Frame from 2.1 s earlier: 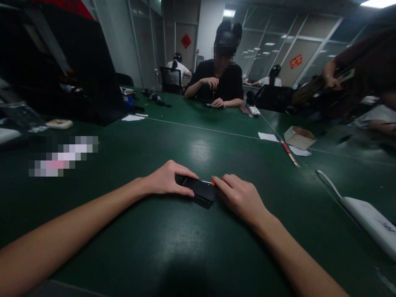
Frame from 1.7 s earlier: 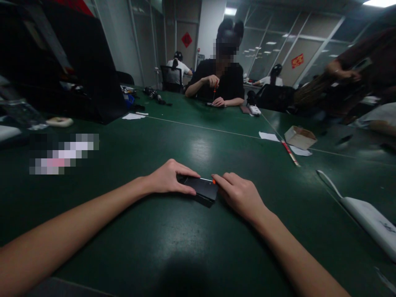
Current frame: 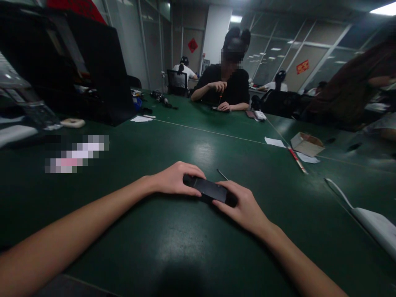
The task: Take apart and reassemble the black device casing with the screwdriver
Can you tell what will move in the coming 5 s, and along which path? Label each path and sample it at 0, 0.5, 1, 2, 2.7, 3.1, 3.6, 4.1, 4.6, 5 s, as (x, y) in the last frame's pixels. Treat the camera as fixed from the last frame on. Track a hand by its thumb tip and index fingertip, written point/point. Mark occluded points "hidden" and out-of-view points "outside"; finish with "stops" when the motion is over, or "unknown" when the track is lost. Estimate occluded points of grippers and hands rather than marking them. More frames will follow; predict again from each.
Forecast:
black device casing with circuit board: (209, 195) (208, 191) (217, 183) (230, 176) (228, 178) (230, 177) (227, 178) (227, 180) (227, 184) (226, 190)
black casing cover: (209, 188) (210, 170) (200, 152) (206, 165) (209, 167) (212, 168) (214, 171) (215, 175) (213, 178) hidden
left hand: (200, 197)/(208, 182) (203, 177)/(206, 161) (195, 155)/(205, 160) (205, 171)/(214, 170) (211, 180)/(218, 173) (212, 186)/(218, 173) (213, 189)/(216, 173) (214, 193)/(217, 176) (218, 201)/(224, 177) (218, 199)/(224, 176)
right hand: (215, 201)/(214, 185) (215, 198)/(216, 181) (228, 182)/(230, 167) (237, 178)/(227, 171) (227, 184)/(223, 171) (224, 184)/(226, 170) (218, 187)/(223, 172) (217, 190)/(220, 175) (217, 193)/(211, 182) (230, 182)/(225, 175)

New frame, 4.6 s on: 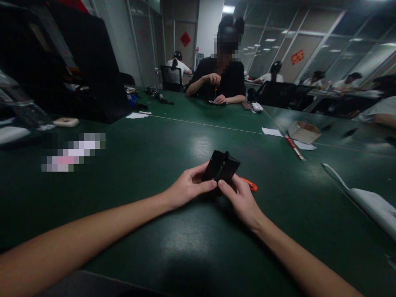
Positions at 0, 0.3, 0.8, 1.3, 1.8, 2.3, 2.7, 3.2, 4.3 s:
black device casing with circuit board: (227, 171) (227, 177) (229, 180) (228, 179) (223, 187) (215, 188) (213, 187) (213, 199) (210, 170)
black casing cover: (213, 167) hidden hidden hidden hidden hidden hidden (213, 195) (211, 169)
left hand: (219, 187)/(223, 165) (219, 185)/(224, 164) (222, 199)/(226, 166) (220, 196)/(225, 169) (225, 185)/(224, 168) (220, 183)/(221, 170) (217, 176)/(219, 172) (218, 184)/(219, 188) (217, 179)/(219, 175)
right hand: (218, 179)/(211, 171) (230, 169)/(224, 163) (237, 164)/(230, 158) (237, 165)/(227, 161) (230, 166)/(221, 167) (224, 167)/(215, 166) (224, 177)/(218, 174) (221, 198)/(221, 201) (215, 181)/(209, 184)

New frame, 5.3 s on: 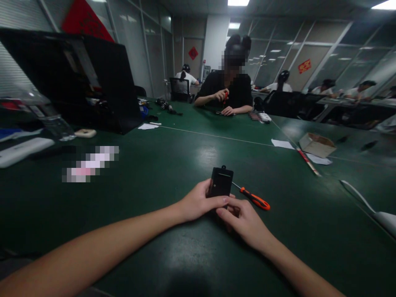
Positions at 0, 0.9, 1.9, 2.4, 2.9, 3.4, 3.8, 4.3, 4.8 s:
orange and black screwdriver: (244, 191) (244, 191) (244, 191) (247, 192) (241, 200) (241, 201) (241, 202) (238, 206) (242, 204)
black device casing with circuit board: (220, 187) (218, 190) (215, 184) (208, 174) stops
black casing cover: (222, 187) (219, 189) (216, 184) (209, 174) (209, 173) (209, 173) stops
left hand: (231, 200)/(230, 189) (231, 198)/(229, 193) (224, 187)/(224, 183) (217, 176)/(216, 172) (216, 176)/(213, 170) (215, 176)/(210, 173) stops
right hand: (216, 208)/(218, 215) (214, 210)/(224, 220) (221, 205)/(222, 214) (249, 199)/(246, 197) (246, 205)/(238, 199) (245, 205)/(236, 201) (242, 202)/(235, 201) (238, 201)/(230, 215) (243, 209)/(234, 200)

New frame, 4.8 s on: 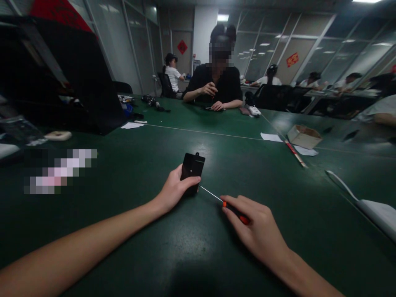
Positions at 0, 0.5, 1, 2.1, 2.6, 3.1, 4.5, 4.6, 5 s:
orange and black screwdriver: (226, 204) (223, 206) (218, 200) (219, 201) (221, 196) (223, 204) (225, 207) (223, 203) (229, 205)
black casing cover: (195, 174) (195, 175) (195, 176) (196, 176) (195, 176) (200, 178) (203, 177) stops
left hand: (200, 176)/(195, 173) (201, 177)/(195, 175) (201, 178)/(196, 176) (202, 178)/(196, 176) (200, 173)/(195, 175) (202, 178)/(200, 176) (206, 180)/(202, 174) stops
right hand: (227, 209)/(219, 199) (222, 201)/(214, 200) (229, 212)/(218, 200) (227, 212)/(217, 199) (235, 207)/(221, 194) (223, 205)/(213, 193) (227, 209)/(215, 197) (230, 212)/(216, 196) (230, 208)/(220, 192)

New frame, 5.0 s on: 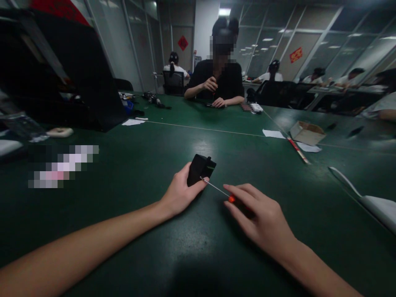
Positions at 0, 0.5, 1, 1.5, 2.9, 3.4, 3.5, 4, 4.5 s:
orange and black screwdriver: (231, 199) (226, 206) (231, 202) (225, 199) (239, 196) (248, 195) (244, 197) (237, 212) (253, 186)
black device casing with circuit board: (200, 173) (199, 172) (200, 173) (200, 174) (209, 182) (213, 191) (212, 194) (210, 198) (202, 186)
black casing cover: (207, 173) (206, 172) (208, 173) (208, 174) (213, 180) (214, 188) (213, 190) hidden hidden
left hand: (208, 178)/(205, 171) (208, 177)/(204, 169) (209, 178)/(205, 170) (209, 179)/(205, 170) (218, 194)/(215, 178) (209, 199)/(213, 177) (215, 208)/(218, 180) (217, 215)/(222, 187) (211, 200)/(214, 175)
right hand: (232, 203)/(222, 187) (225, 199)/(213, 202) (230, 204)/(220, 197) (229, 207)/(218, 196) (218, 201)/(227, 197) (228, 197)/(234, 193) (225, 200)/(230, 193) (223, 213)/(227, 210) (245, 188)/(246, 192)

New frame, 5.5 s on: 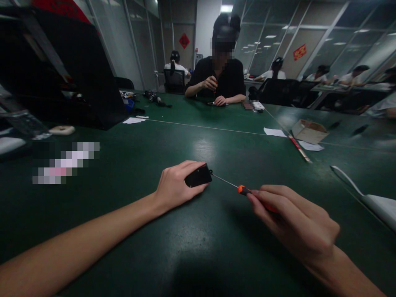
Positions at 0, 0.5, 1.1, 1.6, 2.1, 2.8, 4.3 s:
orange and black screwdriver: (243, 190) (243, 192) (240, 194) (241, 188) (249, 180) (238, 191) (230, 192)
black device casing with circuit board: (198, 177) (199, 177) (199, 177) (198, 178) (201, 183) (199, 186) (208, 203)
left hand: (206, 184)/(206, 163) (205, 183)/(206, 163) (205, 184)/(206, 164) (206, 186)/(204, 166) (210, 193)/(210, 170) (209, 198)/(213, 176) (210, 206)/(208, 187)
right hand: (253, 200)/(248, 197) (253, 198)/(252, 196) (249, 204)/(246, 200) (244, 193)/(240, 188) (249, 180)/(248, 181) (238, 195)/(235, 191) (235, 201)/(227, 192)

